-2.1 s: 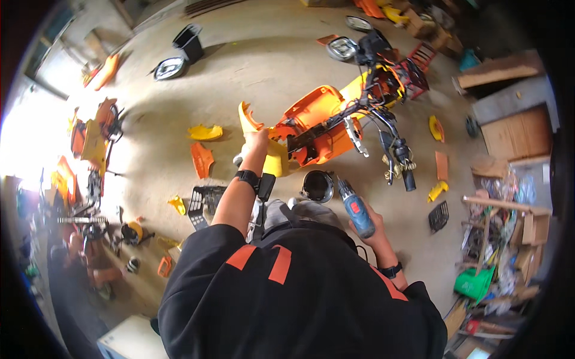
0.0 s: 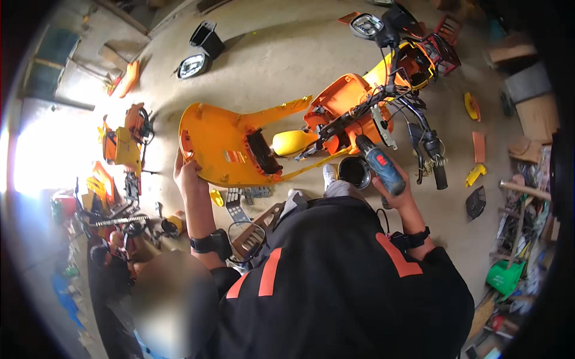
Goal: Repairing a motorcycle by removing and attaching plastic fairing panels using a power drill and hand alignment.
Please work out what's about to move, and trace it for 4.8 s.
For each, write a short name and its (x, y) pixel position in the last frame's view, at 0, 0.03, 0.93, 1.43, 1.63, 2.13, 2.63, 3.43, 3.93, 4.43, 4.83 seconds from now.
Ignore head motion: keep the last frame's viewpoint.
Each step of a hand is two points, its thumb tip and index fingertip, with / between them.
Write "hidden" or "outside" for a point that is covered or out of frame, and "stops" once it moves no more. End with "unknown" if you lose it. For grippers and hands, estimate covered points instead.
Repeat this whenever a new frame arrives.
blue cordless drill: (382, 166) (381, 166) (341, 155) (294, 139) (288, 142) (294, 149) (299, 152) (300, 153) (299, 149) stops
large yellow fairing panel: (225, 145) (222, 147) (228, 163) (231, 160) (231, 159) (225, 162) (228, 161) stops
left hand: (199, 164)/(188, 138) (199, 167)/(187, 140) (222, 178)/(208, 158) (224, 186)/(212, 167) (227, 186)/(219, 174) (230, 185)/(225, 172) (229, 185)/(226, 170) (228, 186)/(226, 172) stops
right hand: (376, 180)/(383, 156) (375, 181)/(382, 156) (339, 171)/(339, 155) (297, 151)/(298, 154) (292, 153)/(293, 156) (297, 160)/(297, 159) (301, 164)/(300, 166) (302, 164)/(301, 167) (301, 160)/(301, 163) (299, 159)/(298, 160) (296, 157)/(298, 158)

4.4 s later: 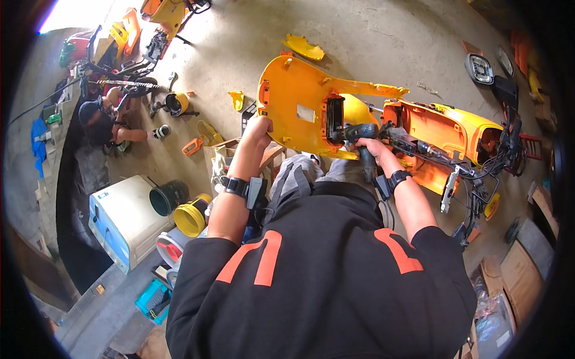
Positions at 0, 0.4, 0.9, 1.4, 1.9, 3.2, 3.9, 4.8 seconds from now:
blue cordless drill: (362, 133) (362, 131) (361, 133) (363, 135) (361, 134) (365, 142) (372, 149) (368, 146)
left hand: (272, 126)/(277, 109) (273, 127)/(277, 109) (273, 126)/(278, 111) (272, 128)/(276, 110) (261, 112)/(255, 104) (339, 148)/(331, 144) (333, 124)/(330, 125) (309, 129)/(305, 129)
right hand: (356, 143)/(354, 143) (355, 139)/(355, 140) (354, 142)/(352, 144) (357, 144)/(356, 148) (356, 144)/(354, 146) (358, 152)/(357, 154) (366, 161)/(366, 155) (364, 157)/(364, 157)

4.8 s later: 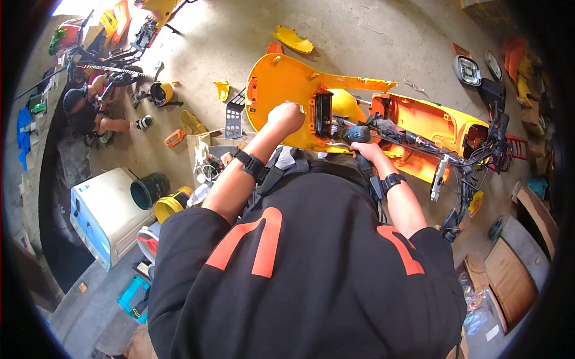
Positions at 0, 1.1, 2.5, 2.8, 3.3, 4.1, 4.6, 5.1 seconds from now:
left hand: (298, 114)/(294, 115) (295, 115)/(291, 116) (285, 118)/(282, 119) (284, 118)/(282, 120) (283, 117)/(280, 118) (283, 129)/(282, 128) (281, 138)/(282, 138) (281, 143)/(282, 141)

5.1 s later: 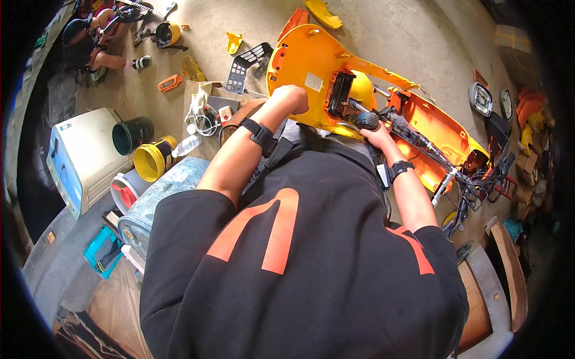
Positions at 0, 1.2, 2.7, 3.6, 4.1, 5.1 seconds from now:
blue cordless drill: (367, 120) (373, 129) (375, 130) (369, 83) (370, 85) (368, 80)
large yellow fairing panel: (309, 73) (313, 71) (301, 78) (316, 55) (312, 66) (310, 69)
black rectangular fairing insert: (340, 93) (347, 90) (340, 91) (349, 74) (346, 85) (345, 88)
left hand: (296, 108)/(296, 107) (339, 119)/(339, 119) (351, 122)/(353, 121) (276, 28)/(288, 31) (282, 49)/(269, 52) (278, 54)/(273, 61)
right hand: (361, 132)/(361, 128) (368, 139)/(369, 136) (370, 141)/(370, 138) (360, 88)/(358, 90) (362, 90)/(359, 92) (361, 86)/(358, 91)

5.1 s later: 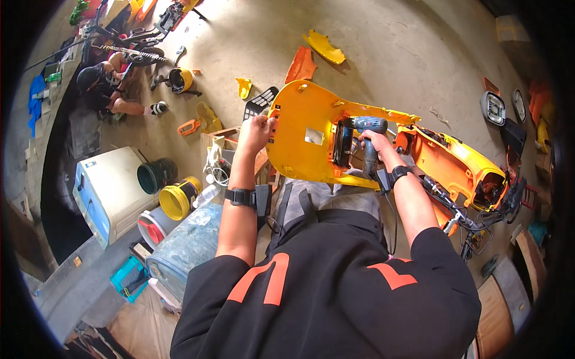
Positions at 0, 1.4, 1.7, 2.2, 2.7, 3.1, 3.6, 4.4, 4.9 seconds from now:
blue cordless drill: (369, 125) (370, 131) (371, 130) (389, 124) (386, 129) (387, 134) (382, 137) (382, 125) (379, 125)
large yellow fairing panel: (306, 129) (297, 131) (297, 131) (299, 130) (296, 128) (296, 128) (292, 127) (304, 125) (303, 127)
left hand: (274, 119)/(270, 124) (338, 125)/(343, 122) (343, 125)/(347, 124) (343, 125)/(341, 124) (344, 123)/(346, 124) (348, 123)/(345, 125) (343, 122)/(340, 120) (331, 144)/(326, 152) (265, 135)/(256, 137)
right hand: (363, 131)/(360, 137) (363, 139)/(359, 143) (367, 139)/(363, 143) (383, 131)/(379, 133) (382, 136)/(377, 140) (381, 142)/(377, 145) (376, 145)/(374, 146) (375, 134)/(373, 136) (374, 134)/(372, 137)

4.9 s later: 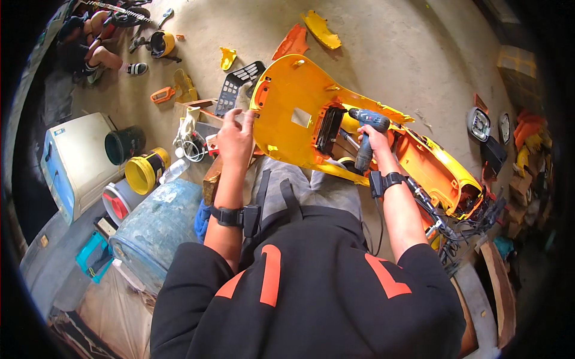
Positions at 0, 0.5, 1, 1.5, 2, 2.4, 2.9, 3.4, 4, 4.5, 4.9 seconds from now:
blue cordless drill: (371, 119) (372, 121) (371, 120) (371, 113) (363, 112) (366, 125) (368, 130) (374, 130) (364, 138) (360, 150) (360, 155)
large yellow fairing panel: (293, 108) (293, 109) (292, 111) (293, 112) (280, 111) (294, 106) (289, 88) stops
black rectangular fairing insert: (329, 129) (329, 130) (329, 131) (328, 132) (339, 128) (339, 128) (339, 128) (348, 135) (338, 123) (329, 122) (330, 123)
left hand: (251, 112)/(239, 112) (259, 121)/(253, 120) (258, 123)/(252, 121) (260, 127)/(256, 121) (260, 122)/(252, 119) (314, 117)/(306, 116) (347, 130)/(343, 133) (346, 151)/(340, 149) (339, 149)/(338, 149) stops
right hand: (364, 127)/(361, 129) (365, 127)/(363, 129) (365, 126)/(362, 128) (365, 120)/(363, 122) (357, 119)/(356, 122) (361, 134)/(361, 134) (361, 136)/(359, 136) (368, 136)/(366, 134) (359, 144)/(360, 138) (356, 159)/(355, 154) (355, 163)/(356, 157)

